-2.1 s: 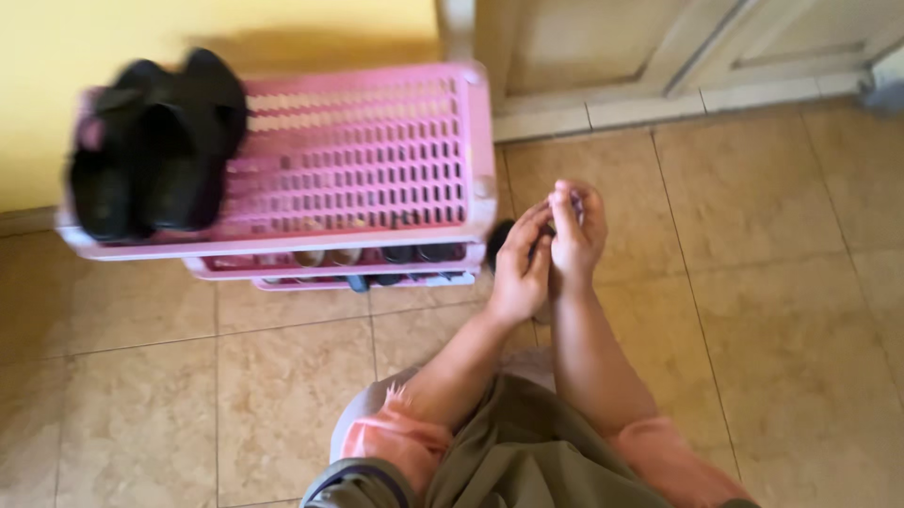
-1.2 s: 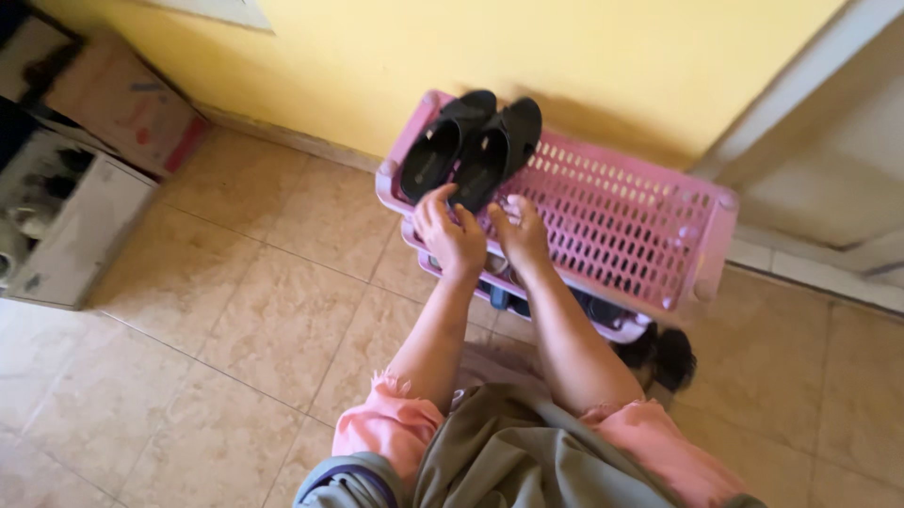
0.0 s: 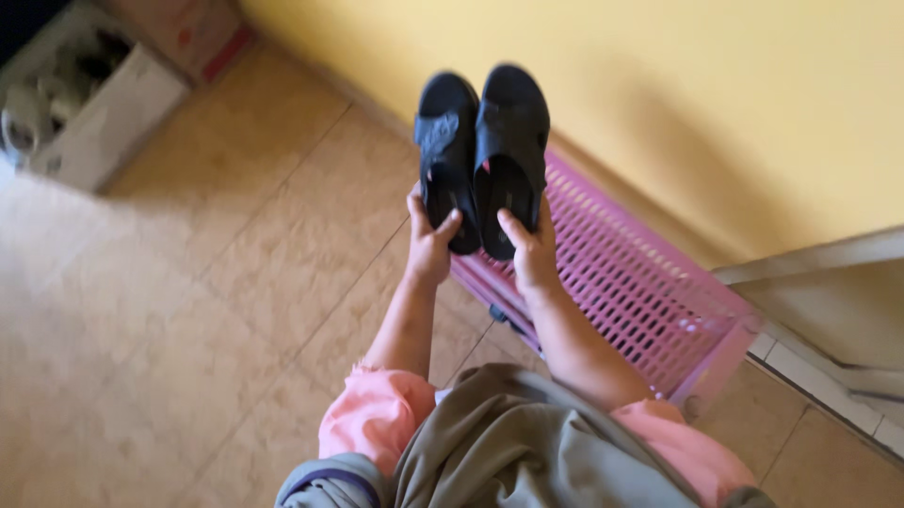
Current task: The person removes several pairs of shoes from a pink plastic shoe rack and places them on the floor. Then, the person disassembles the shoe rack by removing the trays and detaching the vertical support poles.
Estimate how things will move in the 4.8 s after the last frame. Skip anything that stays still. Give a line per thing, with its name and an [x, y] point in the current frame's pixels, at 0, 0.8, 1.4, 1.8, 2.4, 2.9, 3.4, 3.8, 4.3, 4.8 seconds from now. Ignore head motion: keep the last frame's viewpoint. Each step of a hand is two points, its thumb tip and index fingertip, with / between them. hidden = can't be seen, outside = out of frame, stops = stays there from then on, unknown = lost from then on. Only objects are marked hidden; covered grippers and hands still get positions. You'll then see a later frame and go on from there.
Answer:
black leather slide sandal: [448, 158] [281, 371] [263, 439] [258, 392] stops
black leather slide sandal: [510, 158] [310, 352] [289, 409] [268, 362] stops
left hand: [458, 213]/[434, 186] [302, 405]/[277, 396] [271, 466]/[252, 464] [274, 425]/[261, 416] [308, 329]/[316, 312] [488, 345]/[504, 335] [592, 381]/[605, 381] [604, 363]/[597, 335] [585, 331]/[594, 327] [538, 403]/[538, 359]
right hand: [504, 214]/[522, 182] [314, 386]/[332, 363] [281, 429]/[287, 417] [278, 412]/[281, 398] [312, 321]/[309, 315] [502, 341]/[501, 333] [610, 386]/[611, 382] [627, 378]/[648, 375] [627, 365]/[654, 363] [563, 415]/[596, 421]

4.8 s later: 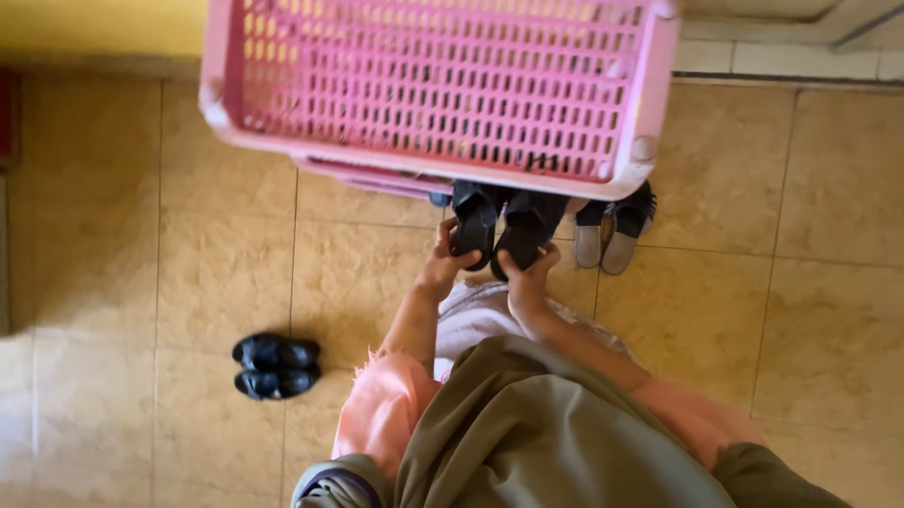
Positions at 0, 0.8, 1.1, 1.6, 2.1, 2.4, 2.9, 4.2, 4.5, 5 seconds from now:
black textured slide sandal: [475, 226] [298, 340] [299, 356] [256, 361] [241, 330] stops
black textured slide sandal: [524, 230] [308, 312] [309, 324] [275, 324] [242, 299] stops
floral strap sandal: [404, 181] [404, 181] [404, 181] [404, 181] [404, 181] [404, 181] hidden [356, 228] [328, 275] [286, 281]
floral strap sandal: [443, 192] [443, 192] [443, 192] [443, 192] [443, 192] [443, 192] hidden [390, 206] [352, 246] [304, 251]
left hand: [478, 257]/[461, 219] [311, 372]/[297, 369] [301, 373]/[298, 377] [267, 376]/[244, 382] [253, 322]/[245, 309] [292, 247]/[283, 223] [419, 154]/[425, 138] [377, 257]/[375, 242] [340, 296]/[332, 284] [282, 294]/[273, 292]
right hand: [503, 252]/[538, 239] [295, 363]/[318, 327] [289, 358]/[313, 321] [275, 345]/[274, 327] [240, 313]/[240, 306] [279, 230]/[279, 219] [425, 138]/[426, 138] [394, 242]/[403, 215] [349, 263]/[365, 251] [292, 268]/[308, 246]

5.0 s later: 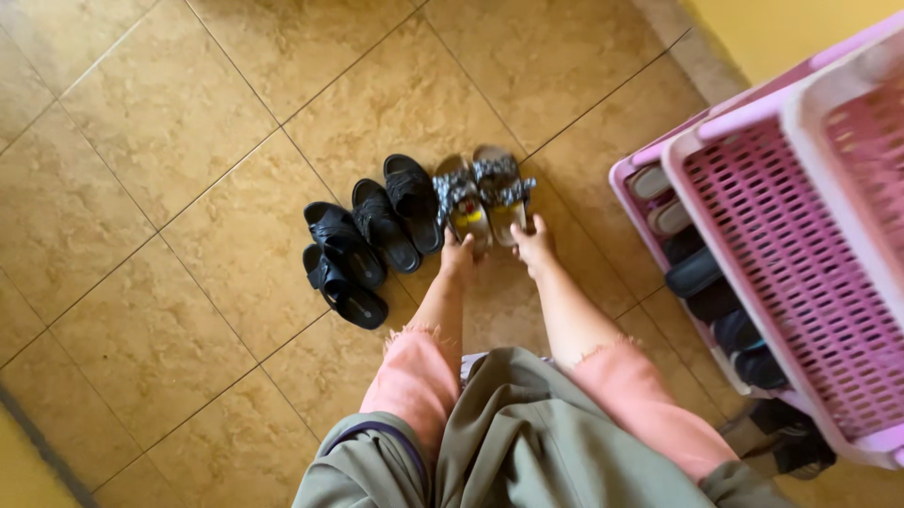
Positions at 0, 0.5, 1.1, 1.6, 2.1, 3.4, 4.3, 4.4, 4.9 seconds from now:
floral strap sandal: [462, 203] [453, 155] stops
floral strap sandal: [501, 193] [483, 129] stops
beige buckle sandal: [650, 182] [650, 182] [650, 182] hidden hidden [364, 305] [277, 318] [277, 310] [253, 241]
beige buckle sandal: [668, 216] [668, 216] [668, 216] hidden hidden [405, 291] [307, 303] [310, 298] [290, 230]
left hand: [475, 231]/[461, 216] [498, 215]/[491, 202] [653, 212]/[653, 195] [681, 172]/[668, 148] [701, 166]/[677, 136] [395, 370]/[375, 350] [294, 356]/[257, 356] [297, 348]/[264, 348] [438, 261]/[445, 247]
right hand: [508, 222]/[531, 210] [507, 206]/[508, 196] [657, 209]/[667, 204] [692, 188]/[700, 182] [697, 199]/[696, 191] [414, 356]/[423, 329] [306, 351]/[313, 325] [319, 344]/[323, 319] [448, 249]/[449, 243]

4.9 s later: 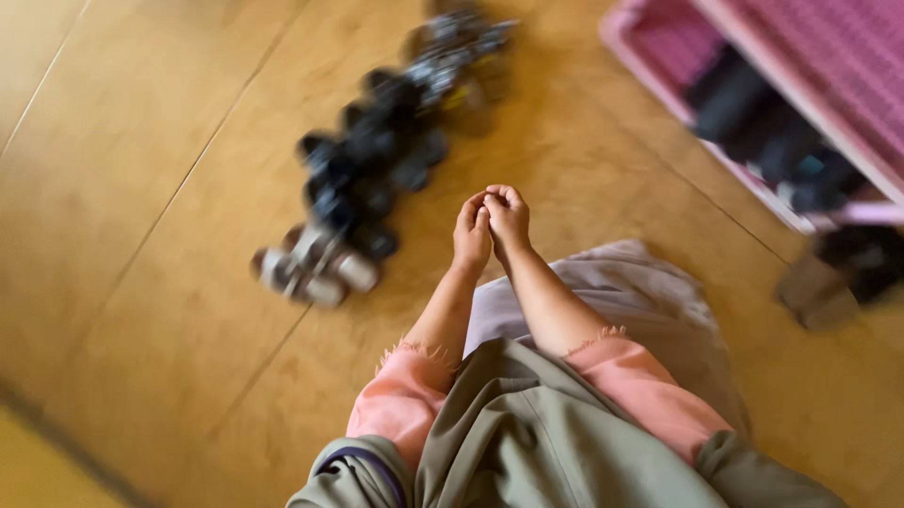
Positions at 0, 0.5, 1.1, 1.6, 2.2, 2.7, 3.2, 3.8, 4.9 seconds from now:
black crisscross flat sandal: [738, 124] [738, 124] [674, 118] [616, 112] [511, 93] [501, 42] [493, 33] stops
black crisscross flat sandal: hidden hidden hidden [672, 114] [562, 82] [554, 35] [536, 36] stops
black studded flat sandal: hidden hidden hidden hidden [678, 40] [678, 40] hidden hidden [565, 83]
black studded flat sandal: hidden hidden hidden hidden [703, 74] [703, 74] hidden hidden [607, 98]
left hand: [484, 207]/[487, 192] [633, 137]/[636, 123] [667, 100]/[661, 93] [635, 115]/[627, 104] [520, 133]/[510, 127] [506, 91]/[482, 70] [632, 81]/[636, 68] [658, 56]/[654, 46] [554, 143]/[548, 133]
right hand: [489, 197]/[488, 190] [647, 130]/[654, 125] [696, 96]/[710, 103] [673, 104]/[689, 100] [548, 122]/[558, 127] [532, 72]/[559, 50] [640, 84]/[645, 82] [675, 50]/[690, 49] [593, 143]/[594, 136]

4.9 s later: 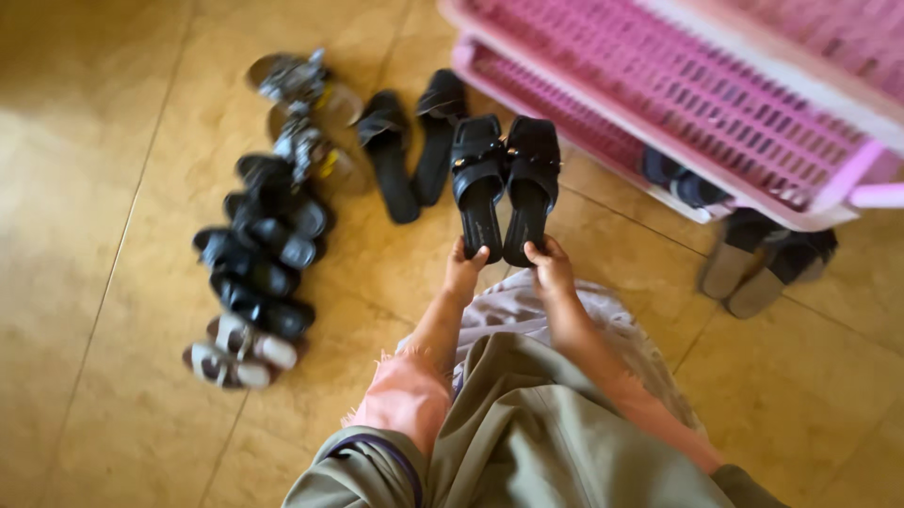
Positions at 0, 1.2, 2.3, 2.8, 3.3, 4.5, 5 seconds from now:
black studded flat sandal: [479, 185] [346, 257] stops
black studded flat sandal: [530, 188] [383, 228] stops
navy slip-on shoe: [661, 167] [661, 167] hidden [510, 181] [368, 229] [300, 304] [300, 304]
navy slip-on shoe: [699, 189] [699, 189] hidden [554, 191] [414, 211] [324, 280] [324, 280]
pink plastic shoe rack: [692, 92] [692, 92] [692, 92] [692, 92] [692, 92] [692, 92] [705, 27]
left hand: [486, 247]/[478, 235] [455, 243]/[459, 232] [593, 171]/[592, 155] [499, 243]/[496, 226] [382, 309]/[370, 290] [513, 253]/[520, 229] [629, 104]/[621, 96]
right hand: [527, 242]/[527, 230] [458, 232]/[461, 229] [616, 195]/[627, 187] [541, 240]/[538, 239] [419, 286]/[415, 283] [525, 242]/[531, 232] [761, 146]/[761, 126]

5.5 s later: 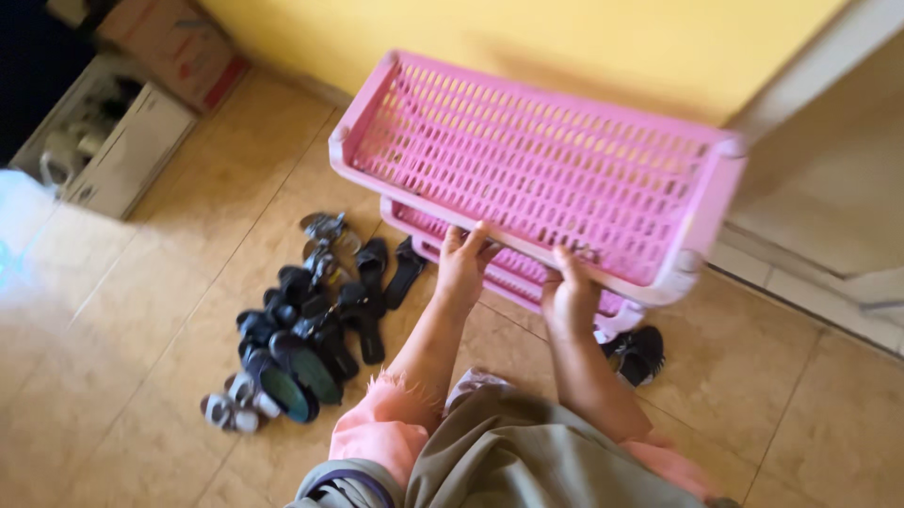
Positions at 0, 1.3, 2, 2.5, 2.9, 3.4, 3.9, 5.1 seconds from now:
pink plastic shoe rack: [530, 183] [311, 362] [308, 355] [343, 326] [365, 322] [388, 292] [402, 252] [527, 174]
pen: hidden [220, 493] [185, 431] [190, 351] hidden hidden hidden hidden
left hand: [479, 227]/[478, 220] [274, 421]/[289, 415] [268, 416]/[290, 411] [317, 392]/[345, 387] [353, 395]/[375, 397] [346, 369]/[365, 369] [336, 332]/[344, 334] [470, 178]/[475, 180]
right hand: [562, 254]/[584, 235] [340, 335]/[341, 334] [343, 339]/[340, 315] [385, 310]/[377, 291] [407, 305]/[393, 281] [422, 290]/[426, 235] [476, 279]/[487, 248] [573, 199]/[579, 206]

